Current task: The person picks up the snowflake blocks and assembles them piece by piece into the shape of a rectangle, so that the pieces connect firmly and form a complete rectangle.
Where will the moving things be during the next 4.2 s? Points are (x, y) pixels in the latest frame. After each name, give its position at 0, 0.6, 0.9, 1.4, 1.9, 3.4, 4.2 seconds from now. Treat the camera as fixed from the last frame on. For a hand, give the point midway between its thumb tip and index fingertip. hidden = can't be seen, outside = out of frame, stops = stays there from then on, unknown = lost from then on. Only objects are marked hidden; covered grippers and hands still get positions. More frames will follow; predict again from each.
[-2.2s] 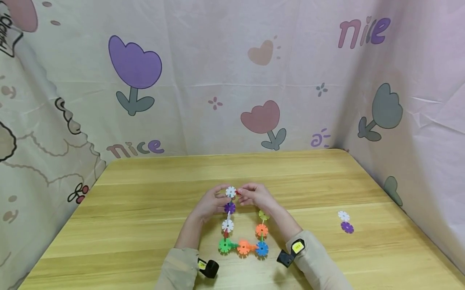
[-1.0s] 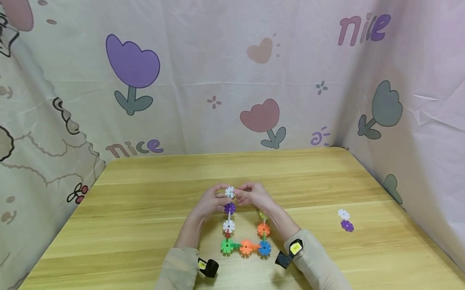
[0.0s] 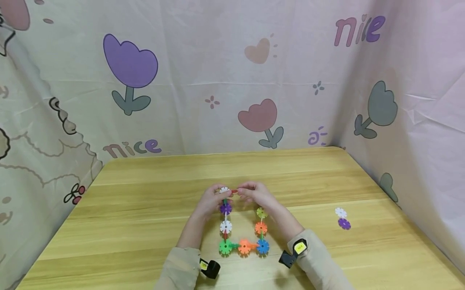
white snowflake block: (341, 213) (341, 213) (341, 213) (340, 213) (340, 212) (293, 188) (251, 188)
right hand: (234, 191) (291, 189) (321, 194) (342, 208) (338, 214) (289, 189) (245, 188)

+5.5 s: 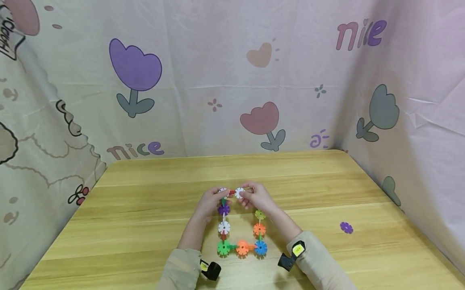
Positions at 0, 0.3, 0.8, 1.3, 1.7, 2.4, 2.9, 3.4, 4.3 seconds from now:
right hand: (234, 193) (235, 192) (234, 191) (232, 193) (231, 193) (262, 189) (304, 194) (338, 207) (343, 228)

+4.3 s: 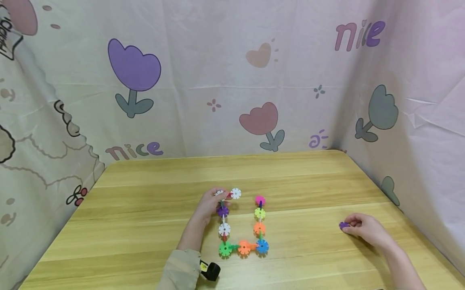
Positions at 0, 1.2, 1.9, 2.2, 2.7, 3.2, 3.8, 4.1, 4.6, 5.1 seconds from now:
purple snowflake block: (344, 226) (319, 206) (256, 192) (248, 191) (244, 195) (242, 195) (241, 195) stops
right hand: (342, 229) (313, 209) (252, 194) (243, 193) (239, 195) (238, 195) stops

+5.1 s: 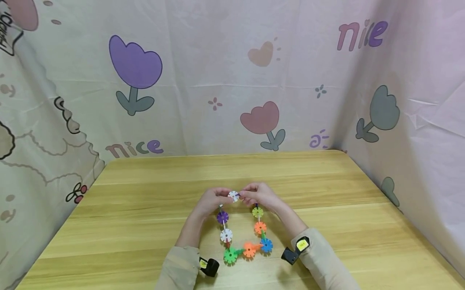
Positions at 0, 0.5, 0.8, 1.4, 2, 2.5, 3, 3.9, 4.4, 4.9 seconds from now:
right hand: (236, 195) (234, 196) (234, 196) (245, 189) (249, 201) (247, 193) (246, 190) (246, 190) (245, 192) (243, 193)

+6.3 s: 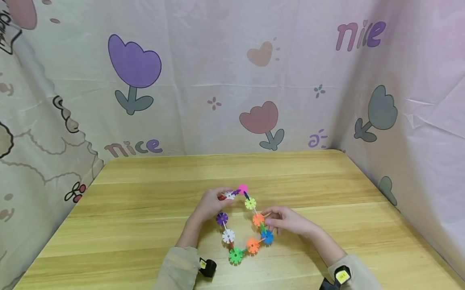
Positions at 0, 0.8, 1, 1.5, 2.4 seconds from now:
multicolored snowflake block frame: (240, 224) (237, 219) (237, 215) (241, 205) (240, 201)
white snowflake block: (230, 195) (224, 192) (221, 192) (220, 192) (217, 199)
purple snowflake block: (236, 192) (230, 188) (227, 187) (224, 185) (217, 192)
left hand: (229, 197) (223, 194) (221, 193) (217, 193) (213, 201)
right hand: (260, 220) (257, 223) (256, 217) (259, 200) (256, 185)

